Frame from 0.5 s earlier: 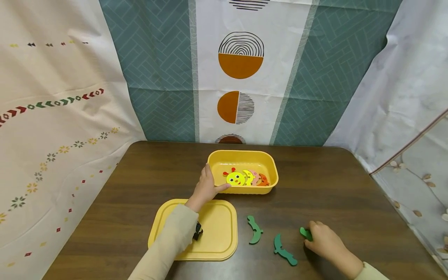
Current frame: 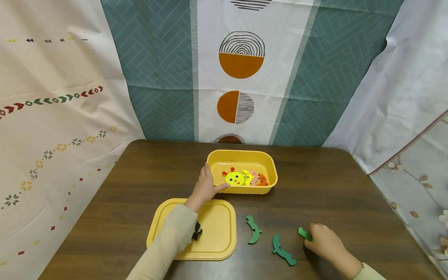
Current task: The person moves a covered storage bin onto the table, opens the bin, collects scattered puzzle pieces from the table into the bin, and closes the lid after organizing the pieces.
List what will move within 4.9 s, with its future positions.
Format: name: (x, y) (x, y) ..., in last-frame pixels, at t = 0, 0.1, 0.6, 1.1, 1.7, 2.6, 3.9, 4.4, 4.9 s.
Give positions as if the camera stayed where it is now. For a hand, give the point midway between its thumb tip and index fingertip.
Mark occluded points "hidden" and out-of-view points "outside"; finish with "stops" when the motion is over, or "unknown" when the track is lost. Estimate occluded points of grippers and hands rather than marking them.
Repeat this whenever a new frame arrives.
green curved puzzle piece: (307, 234) (306, 235) (300, 230) (289, 212) (273, 192) (264, 178) (254, 181) stops
right hand: (308, 243) (308, 242) (302, 237) (290, 217) (274, 196) (262, 181) (254, 176) stops

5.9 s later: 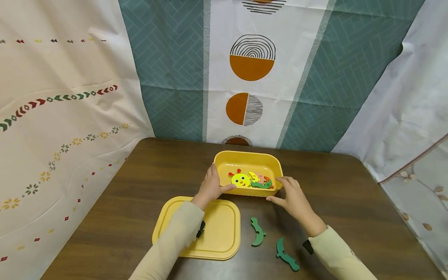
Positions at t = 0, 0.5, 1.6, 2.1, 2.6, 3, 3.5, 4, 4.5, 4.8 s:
green curved puzzle piece: (259, 232) (259, 232) (259, 232) (257, 229) (255, 227) (254, 226) (255, 227) (256, 227) (258, 221) (260, 214)
right hand: (270, 189) (265, 210) (253, 236) (252, 236) (255, 232) (257, 233) (259, 232) (263, 233) (264, 228) (265, 221)

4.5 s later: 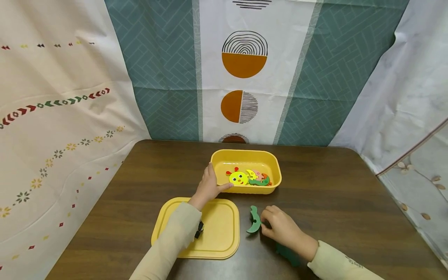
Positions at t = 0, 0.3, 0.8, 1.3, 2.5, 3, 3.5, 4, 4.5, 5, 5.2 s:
green curved puzzle piece: (255, 219) (257, 212) (258, 202) (255, 194) (252, 172) (249, 171) (250, 173) (248, 178) (241, 182) stops
right hand: (262, 226) (263, 219) (262, 209) (259, 200) (256, 177) stops

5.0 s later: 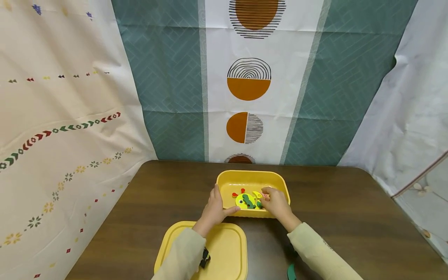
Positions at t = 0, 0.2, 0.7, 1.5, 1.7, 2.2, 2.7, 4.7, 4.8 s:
right hand: (260, 195) (260, 195) (259, 196) (266, 202) (266, 206) (274, 223) (280, 247) unknown

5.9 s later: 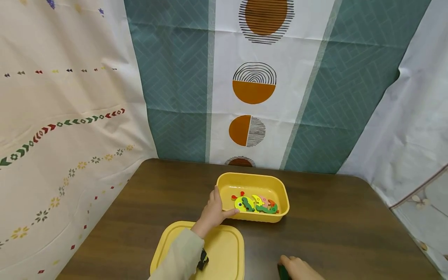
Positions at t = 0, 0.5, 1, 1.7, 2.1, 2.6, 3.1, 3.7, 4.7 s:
dark green curved puzzle piece: (283, 273) (282, 268) (284, 254) (282, 240) (280, 231) (276, 214) (274, 202) (266, 198) (267, 197)
right hand: (277, 277) (277, 272) (279, 256) (277, 239) (276, 233) (272, 215) (270, 202) (261, 199) (266, 199)

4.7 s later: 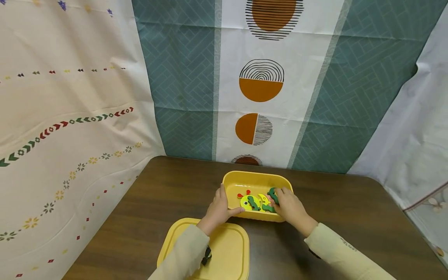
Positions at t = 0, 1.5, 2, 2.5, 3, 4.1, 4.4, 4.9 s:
left hand: (231, 196) (212, 198) (194, 208) (175, 223) (174, 235) (178, 246) (173, 245) (168, 247)
right hand: (272, 199) (266, 218) (258, 235) (247, 252) (243, 262) (244, 267) (244, 267) (244, 263)

